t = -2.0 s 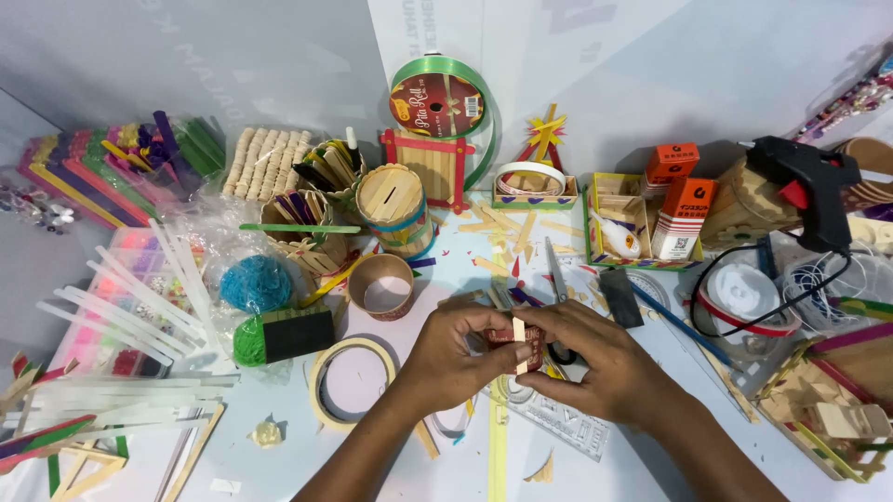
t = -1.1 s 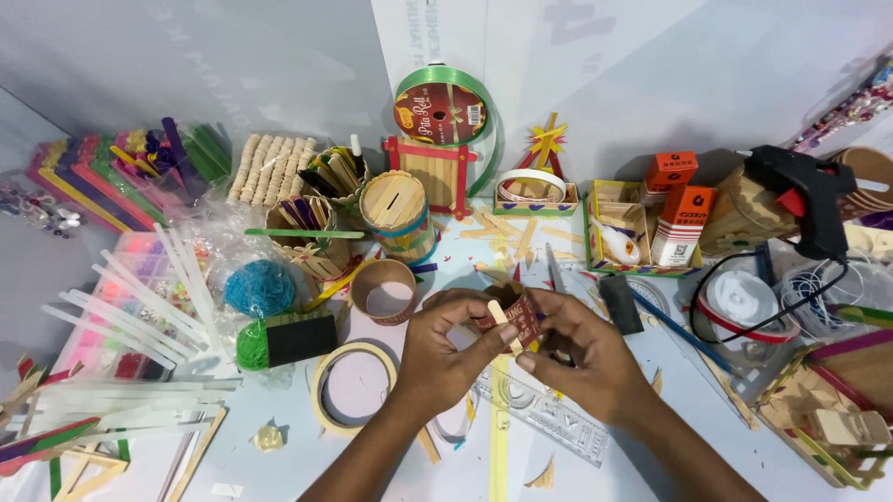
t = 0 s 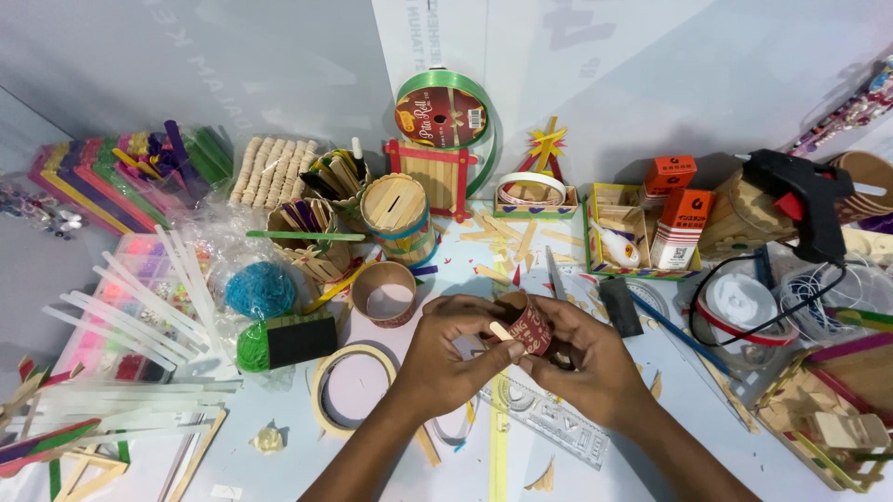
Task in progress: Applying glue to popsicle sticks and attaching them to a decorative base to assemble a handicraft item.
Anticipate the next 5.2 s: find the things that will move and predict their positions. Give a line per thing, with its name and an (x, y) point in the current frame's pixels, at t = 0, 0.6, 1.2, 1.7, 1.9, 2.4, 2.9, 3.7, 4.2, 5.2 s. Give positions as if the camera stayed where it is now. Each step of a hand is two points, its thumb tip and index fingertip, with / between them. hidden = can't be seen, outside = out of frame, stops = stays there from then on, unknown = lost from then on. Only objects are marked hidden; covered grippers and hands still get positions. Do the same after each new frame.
red patterned paper cup: (523, 325) (522, 327) (516, 322) (497, 304) (494, 304) (492, 301) (486, 309) stops
short wooden popsicle stick: (508, 340) (503, 351) (497, 345) (485, 332) (482, 331) (478, 329) stops
small white glue bottle: (618, 248) (618, 248) (618, 248) (619, 245) (614, 240) (622, 225) (562, 314) (531, 320) (526, 317) (540, 319)
left hand: (522, 345)/(516, 349) (515, 361)/(519, 346) (510, 353)/(512, 340) (495, 338)/(486, 325) (491, 334)/(485, 320) (489, 334)/(479, 320) (486, 333)/(488, 321) (485, 337)/(492, 325) (484, 331)/(489, 323) (484, 333)/(486, 321)
right hand: (516, 362)/(517, 299) (518, 368)/(521, 296) (529, 361)/(531, 293) (613, 259)/(618, 229) (614, 255)/(619, 226) (617, 239)/(624, 241) (576, 327)/(562, 299) (565, 334)/(548, 310) (566, 330)/(547, 308) (566, 328)/(554, 307)

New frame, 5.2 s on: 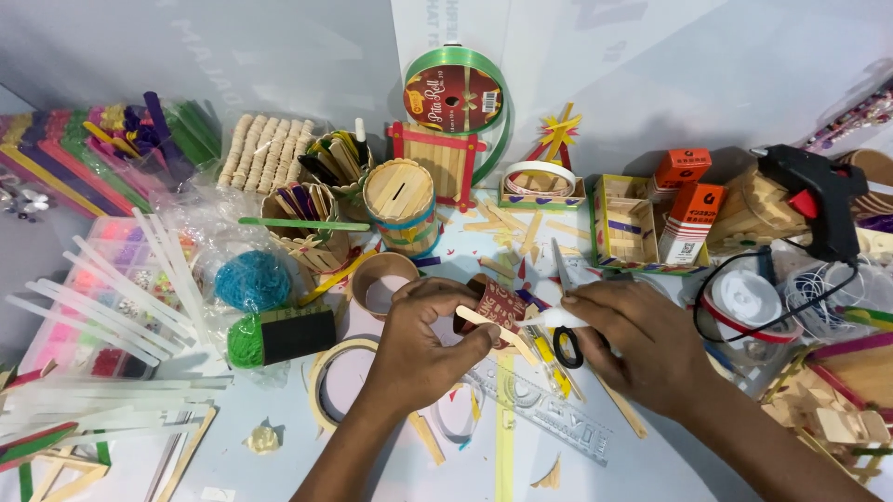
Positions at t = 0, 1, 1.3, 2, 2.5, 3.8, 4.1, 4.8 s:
red patterned paper cup: (494, 307) (492, 308) (491, 308) (492, 307) (493, 305) (496, 304) (498, 304) (519, 311)
short wooden popsicle stick: (483, 322) (483, 323) (482, 323) (482, 323) (483, 323) (484, 325) (484, 325) (499, 333)
small white glue bottle: (558, 318) (544, 322) (543, 322) (580, 284) (595, 247) (638, 244) stops
left hand: (495, 330)/(496, 318) (495, 329)/(497, 318) (493, 328)/(497, 319) (493, 329)/(497, 319) (496, 329)/(497, 320) (497, 331)/(497, 314) (498, 333)/(494, 315) (514, 342)/(506, 325)
right hand: (579, 326)/(569, 304) (571, 332)/(565, 320) (575, 332)/(564, 318) (584, 299)/(573, 255) (600, 262)/(594, 222) (626, 247)/(638, 228) (628, 251)/(661, 208) (516, 353)/(519, 280)

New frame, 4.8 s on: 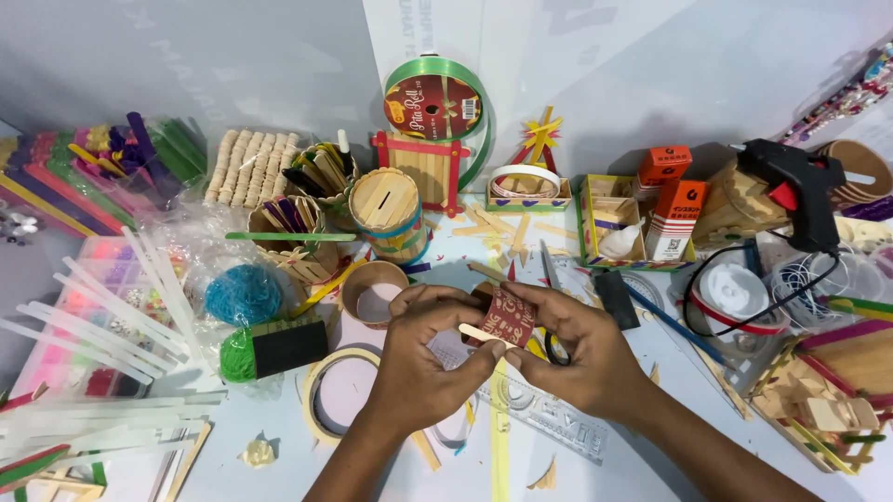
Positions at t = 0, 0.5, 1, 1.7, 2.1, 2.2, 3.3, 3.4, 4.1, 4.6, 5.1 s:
red patterned paper cup: (505, 315) (515, 310) (516, 311) (509, 317) (514, 326) (513, 328) (504, 341) (504, 342) (502, 337) (500, 328) (506, 328)
short wooden popsicle stick: (487, 337) (500, 336) (503, 334) (497, 338) (503, 343) (502, 343) (494, 345) (495, 345) (493, 342) (498, 348) (501, 349)
small white glue bottle: (621, 241) (621, 241) (621, 241) (621, 241) (621, 242) (621, 239) (522, 325) (522, 326) (543, 312) (611, 234) (628, 245)
left hand: (501, 346)/(493, 330) (493, 335)/(491, 325) (489, 334)/(488, 326) (483, 334)/(484, 336) (488, 340)/(489, 332) (486, 340)/(487, 332) (480, 341)/(477, 331) (480, 339)/(479, 330) (478, 338)/(471, 332) (486, 351)/(470, 352) (490, 350)/(478, 352)
right hand: (505, 357)/(505, 284) (516, 357)/(521, 280) (518, 357)/(525, 279) (646, 243)/(690, 217) (617, 247)/(635, 251) (620, 244)/(637, 238) (562, 328)/(541, 313) (564, 331)/(542, 313) (556, 327)/(549, 296) (600, 250)/(617, 233) (606, 242)/(620, 217)

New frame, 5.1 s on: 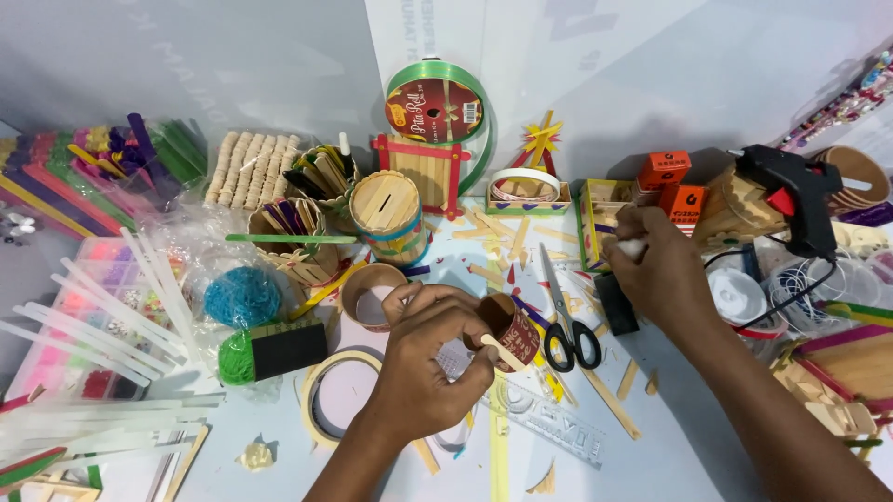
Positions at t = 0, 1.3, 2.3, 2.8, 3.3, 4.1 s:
red patterned paper cup: (508, 330) (498, 312) (465, 296) (464, 295) (463, 302) (468, 318)
short wooden popsicle stick: (502, 351) (485, 336) (460, 320) (475, 326) (476, 324) (467, 327)
short wooden popsicle stick: hidden hidden (513, 325) (487, 319) (487, 318) (478, 324)
left hand: (492, 353)/(479, 355) (488, 342)/(478, 342) (457, 322)/(435, 326) (474, 331)/(447, 339) (476, 326)/(461, 333) (474, 320)/(456, 347)
right hand: (606, 245)/(620, 221) (498, 356)/(484, 290) (530, 332)/(524, 333) (496, 331)/(495, 326) (494, 330)/(498, 326) (485, 356)/(490, 307)

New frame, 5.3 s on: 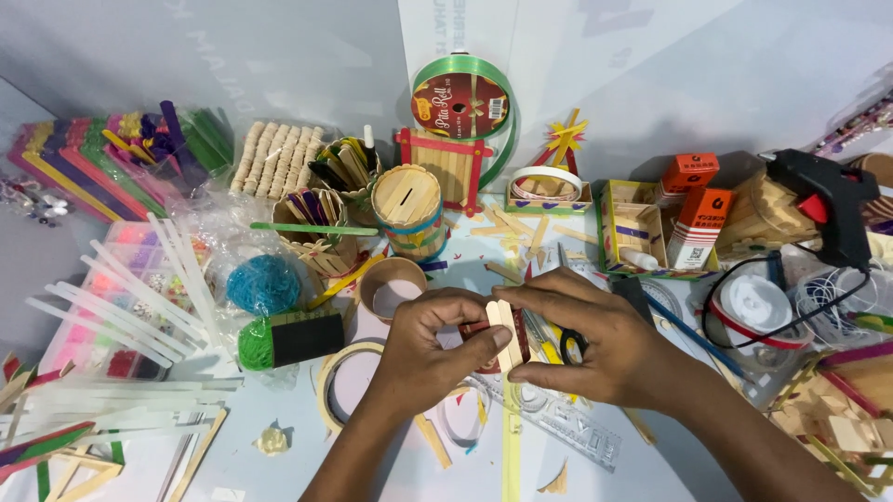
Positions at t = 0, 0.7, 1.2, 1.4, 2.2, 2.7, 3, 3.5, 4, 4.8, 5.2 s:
red patterned paper cup: (500, 335) (499, 336) (496, 336) (497, 336) (490, 294) (494, 305) (502, 328) (497, 316) (504, 306) (510, 304) (514, 302)
short wooden popsicle stick: (500, 336) (499, 336) (499, 336) (498, 336) (484, 316) (485, 317) (498, 332) (499, 335) (499, 324) stops
short wooden popsicle stick: (511, 335) (510, 334) (510, 334) (509, 335) (494, 309) (498, 312) (509, 328) (508, 331) (510, 320) (503, 326) (503, 325)
left hand: (507, 331)/(494, 344) (507, 331)/(491, 346) (505, 330)/(489, 345) (506, 331)/(487, 346) (490, 311)/(474, 320) (492, 308)/(487, 337) (509, 328)/(491, 351) (508, 335)/(498, 337) (508, 328)/(488, 337) (512, 334)/(500, 336) (513, 335)/(506, 325)
right hand: (518, 377)/(500, 294) (517, 378)/(500, 294) (513, 381)/(499, 292) (513, 377)/(498, 292) (523, 333)/(520, 313) (523, 354)/(522, 253) (518, 370)/(487, 268) (523, 349)/(499, 281) (506, 352)/(494, 283) (506, 346)/(504, 272) (509, 344)/(511, 272)

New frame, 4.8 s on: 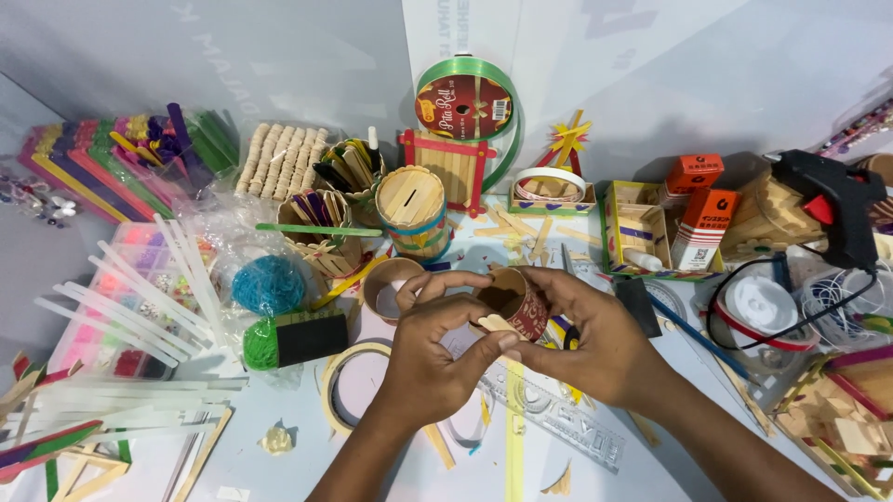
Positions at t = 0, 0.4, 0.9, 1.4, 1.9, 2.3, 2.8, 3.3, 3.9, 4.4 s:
red patterned paper cup: (512, 304) (515, 302) (520, 296) (521, 304) (507, 297) (488, 288) (486, 291) (499, 294) (490, 288) (491, 290)
short wooden popsicle stick: (495, 329) (494, 327) (499, 329) (501, 342) (490, 336) (470, 318) (472, 320) (492, 333) stops
short wooden popsicle stick: (505, 326) (504, 325) (506, 325) (505, 339) (492, 329) (474, 312) (476, 313) (496, 329) stops
left hand: (513, 334)/(502, 336) (514, 335)/(507, 325) (511, 333)/(502, 327) (519, 345)/(512, 337) (510, 335)/(506, 320) (492, 319)/(488, 307) (495, 319)/(488, 309) (510, 330)/(505, 327) (502, 326)/(494, 318) (505, 329)/(495, 326)
right hand: (507, 346)/(505, 272) (511, 344)/(512, 272) (519, 344)/(525, 262) (524, 346)/(527, 267) (523, 341)/(516, 262) (534, 311)/(519, 275) (518, 317)/(509, 276) (553, 314)/(545, 290) (678, 273)/(681, 246) (640, 273)/(635, 244)

